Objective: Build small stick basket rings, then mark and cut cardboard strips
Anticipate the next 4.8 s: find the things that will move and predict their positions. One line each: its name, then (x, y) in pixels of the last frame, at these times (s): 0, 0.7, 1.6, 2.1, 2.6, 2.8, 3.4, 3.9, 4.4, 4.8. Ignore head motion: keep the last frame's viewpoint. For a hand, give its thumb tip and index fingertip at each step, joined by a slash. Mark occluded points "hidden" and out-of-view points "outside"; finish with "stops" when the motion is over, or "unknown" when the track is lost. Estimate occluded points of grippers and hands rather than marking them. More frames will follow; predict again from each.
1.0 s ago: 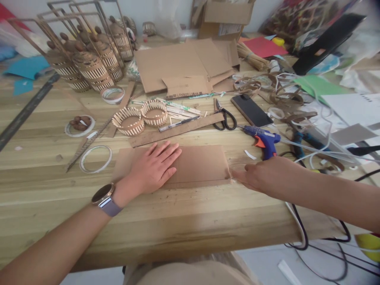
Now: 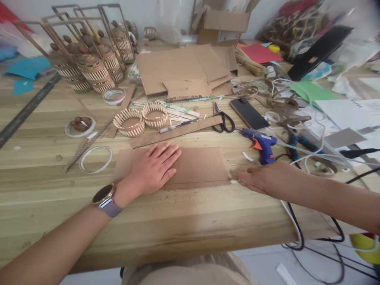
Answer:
rectangular brown cardboard piece with a marked line: (172, 168) (172, 168) (174, 167) (172, 168) (173, 168) (172, 168) (171, 168) (172, 169) (183, 167) (181, 168)
yellow and black utility knife: (255, 181) (256, 181) (208, 181) (204, 179) hidden hidden hidden (259, 181) (257, 177) (206, 180)
left hand: (174, 169)/(180, 152) (175, 169)/(180, 152) (175, 167)/(182, 152) (175, 167)/(181, 152) (176, 168)/(181, 151) (175, 167)/(181, 152) (174, 168)/(180, 152) (177, 176)/(179, 152) (192, 193)/(191, 152) (170, 169)/(169, 149)
right hand: (246, 179)/(243, 179) (244, 181)/(244, 181) (195, 181)/(194, 180) (195, 180)/(188, 178) (210, 176)/(198, 179) (225, 178)/(207, 178) (247, 177)/(241, 179) (247, 178)/(247, 179) (235, 179)/(238, 179) (190, 182)/(194, 182)

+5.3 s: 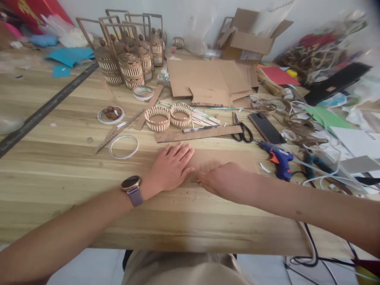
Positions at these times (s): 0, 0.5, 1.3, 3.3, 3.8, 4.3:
rectangular brown cardboard piece with a marked line: (199, 167) (201, 168) (203, 167) (208, 167) stops
yellow and black utility knife: (218, 181) (232, 180) (256, 179) hidden (243, 180) (240, 177)
right hand: (207, 181)/(199, 178) (219, 182)/(204, 181) (232, 182)/(215, 182) unknown

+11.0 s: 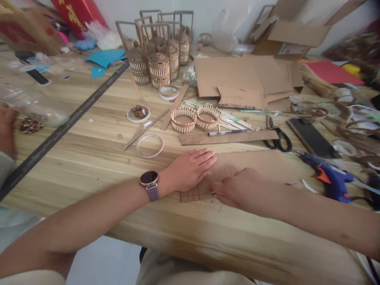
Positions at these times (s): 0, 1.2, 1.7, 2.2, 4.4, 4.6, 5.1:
rectangular brown cardboard piece with a marked line: (234, 174) (237, 173) (240, 173) (238, 173) (234, 175) (232, 174) (235, 188)
yellow and black utility knife: (264, 188) (234, 195) (237, 197) (253, 194) hidden hidden (266, 147)
left hand: (210, 172)/(215, 158) (210, 171)/(215, 158) (211, 172)/(215, 158) (211, 174)/(214, 158) (212, 178)/(214, 159) (214, 209)/(216, 163) (195, 204)/(211, 180)
right hand: (222, 192)/(219, 193) (204, 195)/(197, 196) (204, 196)/(197, 193) (224, 191)/(213, 192) (249, 181)/(250, 184) (245, 150)/(245, 145) (241, 160)/(231, 155)

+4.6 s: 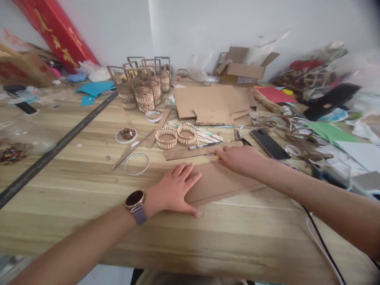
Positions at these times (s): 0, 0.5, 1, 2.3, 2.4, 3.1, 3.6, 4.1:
rectangular brown cardboard piece with a marked line: (211, 181) (212, 193) (205, 166) (192, 194) (191, 195) (173, 206) (161, 205) (161, 205)
yellow and black utility knife: hidden (218, 155) (218, 155) (218, 155) (218, 155) (220, 153) (240, 189) (269, 197)
left hand: (198, 218)/(198, 173) (180, 213)/(193, 189) (178, 168)/(173, 169) (183, 212)/(192, 178) (186, 217)/(194, 175) (168, 229)/(189, 191) (159, 214)/(178, 193) (161, 222)/(176, 189)
right hand: (219, 160)/(220, 156) (213, 168)/(207, 165) (228, 173)/(219, 175) (216, 203)/(204, 194) (213, 209)/(201, 200) (221, 157)/(216, 156) (248, 200)/(240, 192) (264, 198)/(253, 207)

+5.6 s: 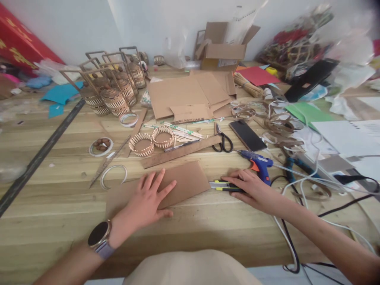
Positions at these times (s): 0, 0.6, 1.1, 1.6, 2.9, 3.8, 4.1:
rectangular brown cardboard piece with a marked line: (159, 192) (160, 192) (159, 192) (163, 188) (163, 186) stops
yellow and black utility knife: (230, 186) (231, 192) (231, 193) (230, 183) (239, 188) (250, 210) (248, 211)
left hand: (172, 210)/(173, 181) (187, 200)/(200, 189) (187, 200)/(199, 188) (190, 191)/(200, 176) stops
right hand: (231, 191)/(220, 179) (230, 196)/(221, 183) (231, 198)/(223, 186) (229, 186)/(221, 173) (241, 195)/(237, 179) (249, 206)/(241, 205) (247, 205)/(237, 206)

